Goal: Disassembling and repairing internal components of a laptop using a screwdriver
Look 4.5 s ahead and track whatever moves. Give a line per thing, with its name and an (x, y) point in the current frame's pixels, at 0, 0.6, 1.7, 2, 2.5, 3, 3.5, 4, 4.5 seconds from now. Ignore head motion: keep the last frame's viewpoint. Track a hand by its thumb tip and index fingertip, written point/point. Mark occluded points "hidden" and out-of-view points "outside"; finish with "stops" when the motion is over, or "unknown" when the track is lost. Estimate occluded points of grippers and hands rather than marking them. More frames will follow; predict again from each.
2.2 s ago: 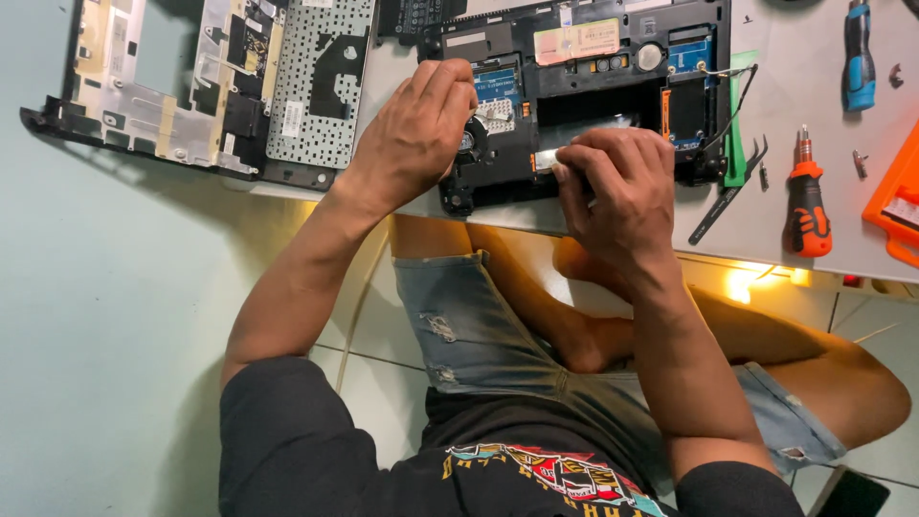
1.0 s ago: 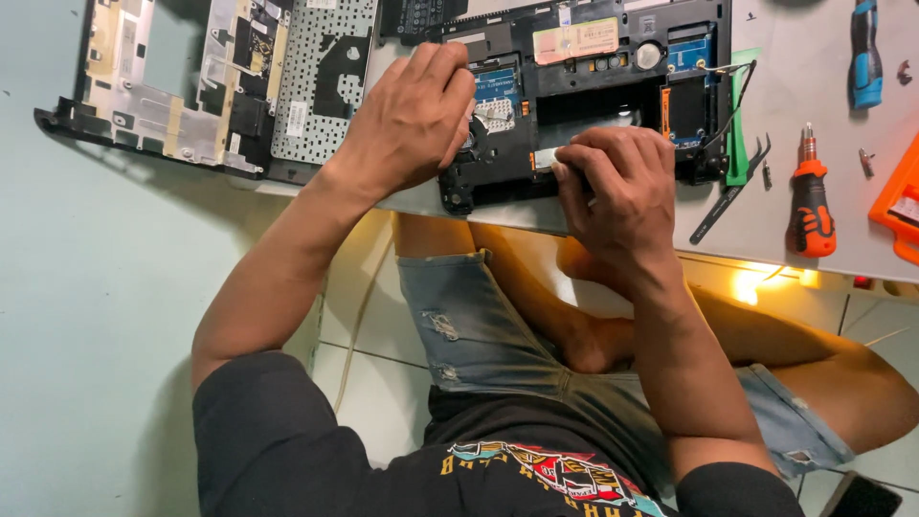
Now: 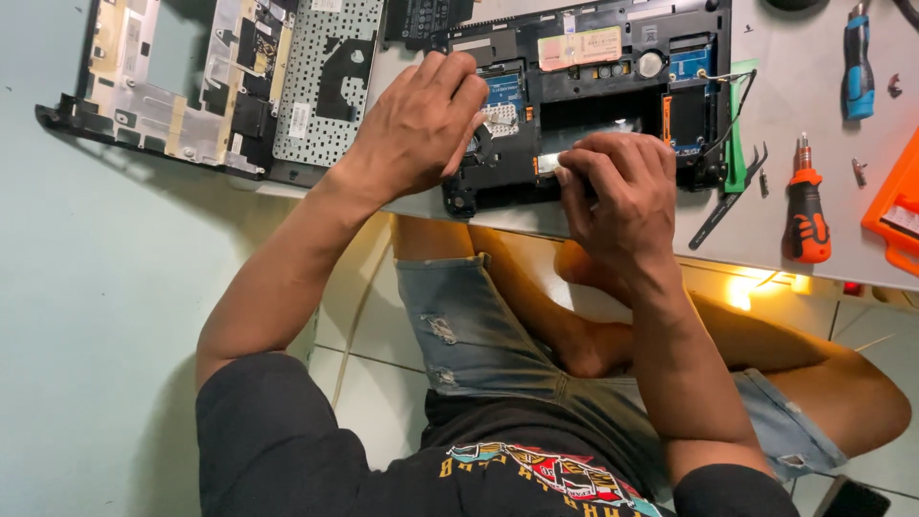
left hand: (483, 111)/(469, 98) (462, 96)/(463, 93) (470, 122)/(485, 97) (450, 123)/(478, 106) (493, 111)/(501, 112) (496, 106)/(495, 116) (497, 107)/(495, 114) (493, 101)/(491, 120) (443, 79)/(422, 46)

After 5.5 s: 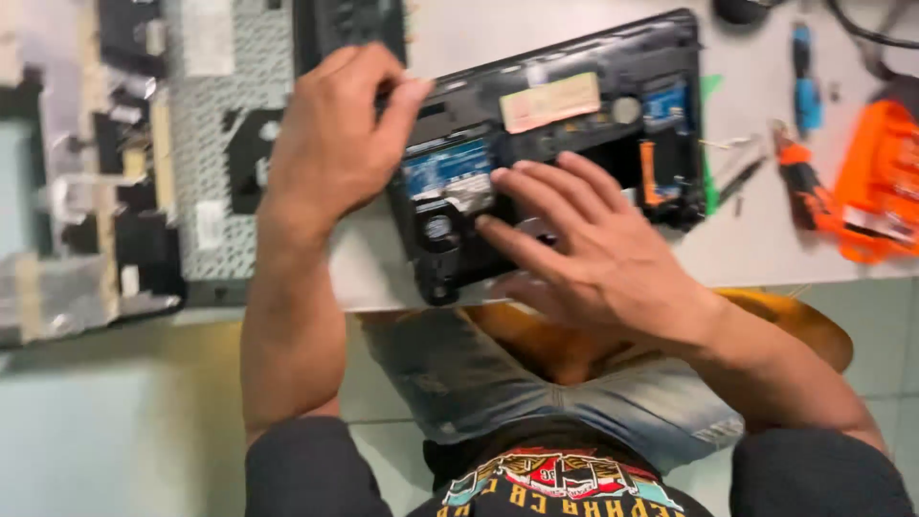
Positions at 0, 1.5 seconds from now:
black laptop chassis: (553, 151) (577, 144)
left hand: (428, 88)/(403, 104) (452, 29)/(424, 58)
right hand: (496, 287)/(485, 225) (690, 275)/(728, 216)

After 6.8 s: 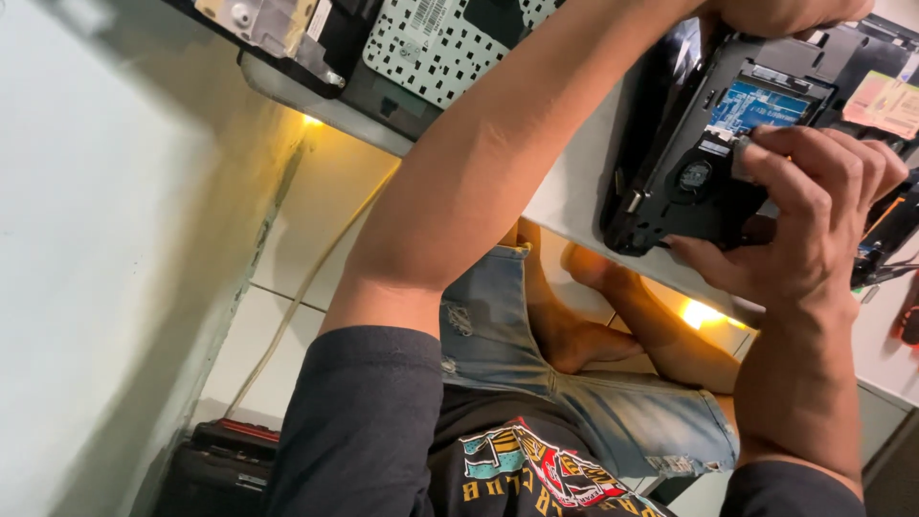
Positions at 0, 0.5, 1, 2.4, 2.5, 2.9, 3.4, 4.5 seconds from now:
black laptop chassis: (830, 167) (836, 176) (825, 172) (864, 165) (859, 163) (844, 161) (834, 157) (824, 160)
right hand: (668, 237)/(751, 152) (667, 244)/(767, 155) (675, 241)/(781, 143) (761, 234)/(787, 214) (762, 237)/(789, 213) (787, 236)/(804, 212) (810, 235)/(816, 211) (857, 279)/(905, 281)

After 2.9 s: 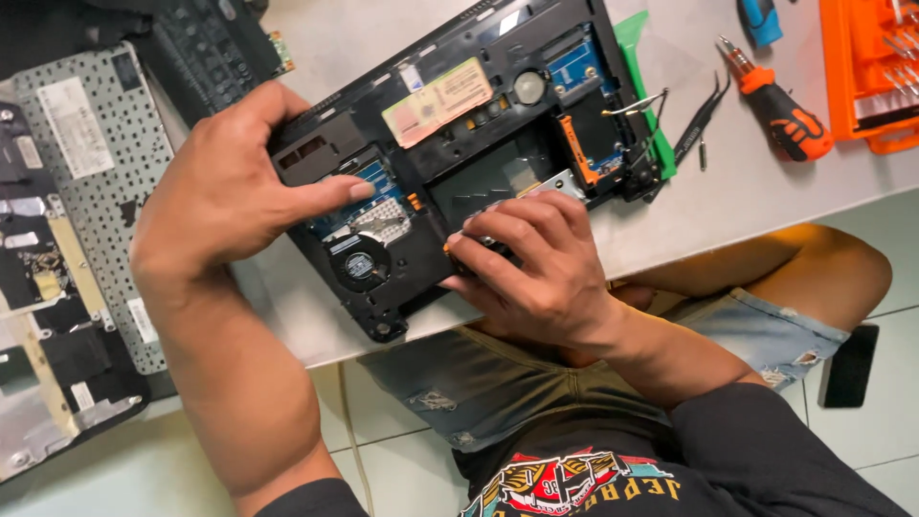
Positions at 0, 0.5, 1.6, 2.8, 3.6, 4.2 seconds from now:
left hand: (365, 194)/(312, 148) (360, 198)/(302, 148) (361, 193)/(296, 148) (362, 194)/(297, 153) (373, 194)/(314, 154) (385, 184)/(334, 141)
right hand: (443, 281)/(452, 244) (451, 272)/(455, 239) (614, 204)/(644, 182) (614, 182)/(620, 165) (616, 188)/(623, 167) (474, 276)/(481, 259)

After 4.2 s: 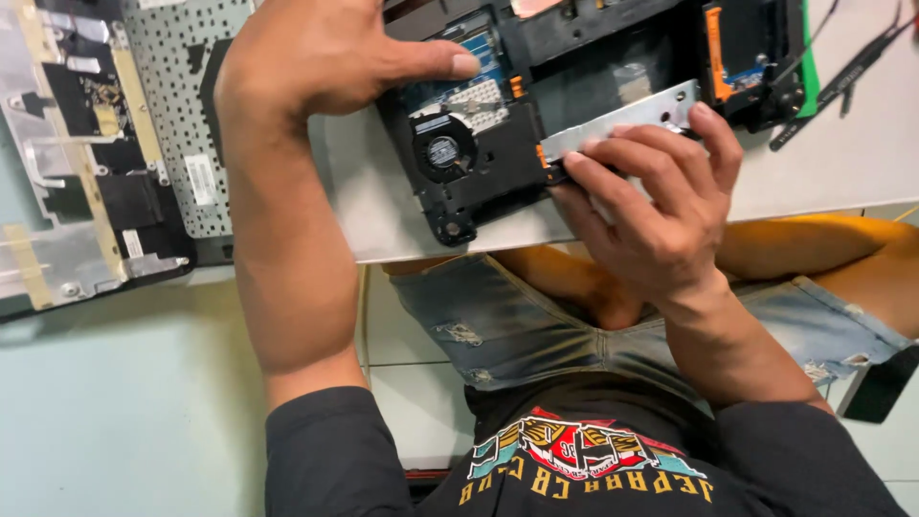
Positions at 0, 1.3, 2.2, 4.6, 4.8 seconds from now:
left hand: (473, 61)/(420, 6) (475, 58)/(487, 68) (500, 45)/(422, 69) unknown
right hand: (557, 180)/(569, 161) (568, 144)/(589, 116) (559, 68)/(559, 64) (534, 84)/(544, 55) (512, 68)/(561, 78)

